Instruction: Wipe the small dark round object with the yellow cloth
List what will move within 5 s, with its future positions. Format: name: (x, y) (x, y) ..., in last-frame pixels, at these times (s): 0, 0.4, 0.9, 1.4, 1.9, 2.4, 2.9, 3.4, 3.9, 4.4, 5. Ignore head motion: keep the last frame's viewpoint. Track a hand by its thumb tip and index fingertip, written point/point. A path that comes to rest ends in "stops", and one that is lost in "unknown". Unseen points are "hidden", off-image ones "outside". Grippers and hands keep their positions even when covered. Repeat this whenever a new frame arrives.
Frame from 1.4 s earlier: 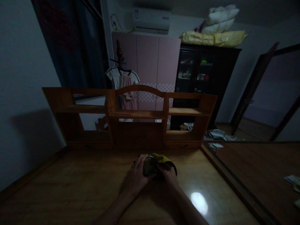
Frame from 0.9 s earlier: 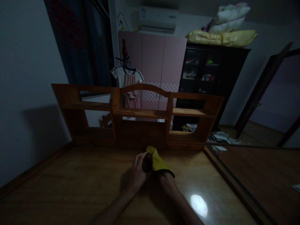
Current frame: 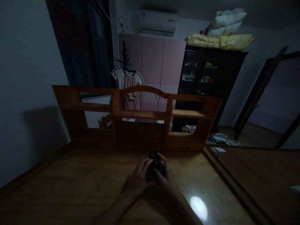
small round glass dish: (152, 171) (154, 174) (148, 175) (153, 173) (157, 177) (156, 178) (156, 176) (155, 172) (148, 169) (150, 171) (151, 171)
yellow cloth with dark backing: (157, 164) (158, 169) (153, 184) (154, 196) (155, 202) (154, 203) (155, 204) (156, 200) (157, 197) (158, 184) (161, 175)
left hand: (155, 180)/(153, 161) (159, 187)/(154, 162) (153, 181)/(147, 163) (159, 183)/(156, 162) (160, 192)/(161, 168) (161, 188)/(159, 165) (161, 185)/(158, 163) (158, 182)/(154, 162) (148, 170)/(147, 158) (152, 174)/(149, 160) (148, 169)/(151, 161)
right hand: (158, 169)/(159, 156) (160, 170)/(157, 164) (152, 167)/(149, 159) (157, 168)/(155, 163) (159, 175)/(156, 164) (161, 171)/(157, 164) (162, 169)/(159, 162) (161, 173)/(161, 158) (154, 178)/(151, 168) (154, 192)/(149, 171) (152, 185)/(151, 167)

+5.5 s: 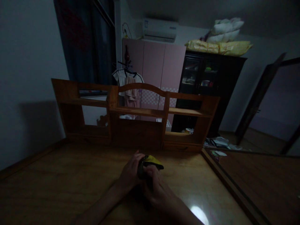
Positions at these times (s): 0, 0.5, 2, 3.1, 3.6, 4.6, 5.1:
small round glass dish: (143, 169) (144, 171) (143, 170) (145, 170) (144, 169) (145, 174) (147, 172)
yellow cloth with dark backing: (152, 171) (153, 174) (153, 172) (152, 178) (151, 175) (153, 166) (156, 175)
left hand: (146, 172)/(144, 156) (145, 171)/(148, 158) (149, 177)/(146, 156) (150, 179)/(148, 157) (151, 179)/(148, 157) (152, 184)/(147, 158) (154, 181)/(148, 159)
right hand: (147, 186)/(144, 171) (142, 184)/(145, 162) (150, 190)/(149, 158) (154, 183)/(149, 159) (151, 183)/(147, 163) (156, 181)/(150, 174) (159, 173)/(154, 168)

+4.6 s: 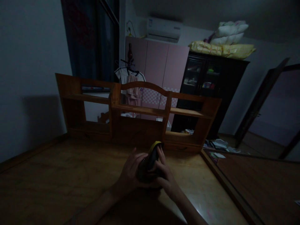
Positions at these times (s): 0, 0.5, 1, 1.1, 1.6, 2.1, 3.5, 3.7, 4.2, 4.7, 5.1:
small round glass dish: (145, 171) (147, 169) (147, 169) (147, 169) (148, 169) (149, 167) (147, 167) (147, 167) (146, 168) stops
yellow cloth with dark backing: (154, 164) (156, 172) (154, 170) (154, 171) (153, 171) (154, 172) (151, 166) (151, 165) (151, 165) stops
left hand: (152, 181)/(147, 155) (153, 179)/(148, 156) (151, 180)/(148, 157) (152, 179)/(148, 157) (151, 178)/(151, 156) (153, 173)/(151, 154) (150, 172)/(148, 152) (146, 169)/(148, 152) (150, 174)/(150, 152) (151, 172)/(146, 148) (150, 168)/(146, 148)
right hand: (156, 178)/(151, 171) (159, 171)/(154, 166) (155, 175)/(150, 170) (154, 174)/(150, 170) (154, 176)/(149, 168) (155, 175)/(149, 168) (151, 182)/(145, 169) (145, 181)/(144, 163) (143, 187)/(147, 160) (138, 187)/(145, 157) (145, 180)/(147, 159)

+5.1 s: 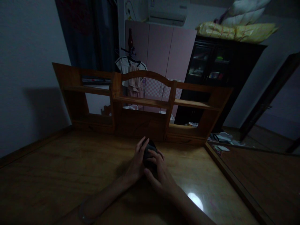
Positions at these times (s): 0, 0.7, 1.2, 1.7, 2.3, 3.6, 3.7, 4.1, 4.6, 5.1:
left hand: (153, 160)/(148, 140) (154, 164)/(147, 140) (155, 166)/(149, 142) (152, 160)/(145, 139) (146, 155)/(148, 141) (156, 172)/(145, 141) (156, 171)/(143, 140) (154, 163)/(143, 140) (148, 162)/(148, 141) (153, 162)/(144, 139)
right hand: (148, 171)/(150, 152) (144, 174)/(150, 152) (142, 173)/(150, 150) (148, 167)/(151, 152) (143, 172)/(146, 151) (148, 171)/(146, 151) (148, 171)/(146, 152) (148, 169)/(145, 151) (151, 167)/(150, 148) (153, 164)/(152, 148)

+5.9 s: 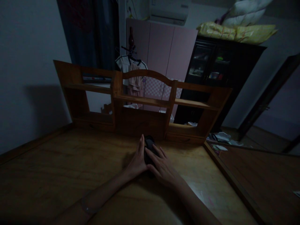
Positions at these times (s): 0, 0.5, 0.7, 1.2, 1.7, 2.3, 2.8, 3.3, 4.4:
small round glass dish: (148, 156) (148, 153) (149, 155) (151, 160) (150, 159) (145, 153) (142, 150) (145, 153) (146, 155)
yellow cloth with dark backing: (150, 152) (152, 157) (153, 158) (153, 159) (152, 159) (153, 158) (152, 154) (154, 159) (147, 170)
left hand: (154, 162)/(143, 137) (154, 159)/(142, 136) (156, 163)/(144, 137) (156, 174)/(152, 142) (158, 169)/(151, 141) (155, 161)/(150, 141) (145, 153)/(148, 141) (152, 159)/(152, 145) (148, 158)/(150, 141)
right hand: (149, 167)/(147, 149) (153, 162)/(151, 148) (154, 159)/(153, 146) (152, 164)/(151, 149) (151, 165)/(152, 148) (152, 160)/(156, 143) (150, 168)/(145, 152) (154, 172)/(146, 158) (152, 165)/(148, 157)

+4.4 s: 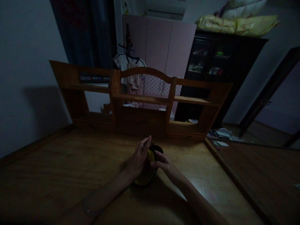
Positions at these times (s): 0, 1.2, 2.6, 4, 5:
yellow cloth with dark backing: (149, 167) (152, 168) (153, 165) (160, 165) (158, 164)
left hand: (149, 156)/(150, 139) (150, 155)/(149, 138) (152, 157)/(147, 138) (152, 154)/(137, 133) (141, 141)/(152, 146)
right hand: (153, 163)/(149, 155) (146, 170)/(150, 165) (145, 171)/(150, 145) (175, 148)/(170, 148) (158, 154)/(153, 150)

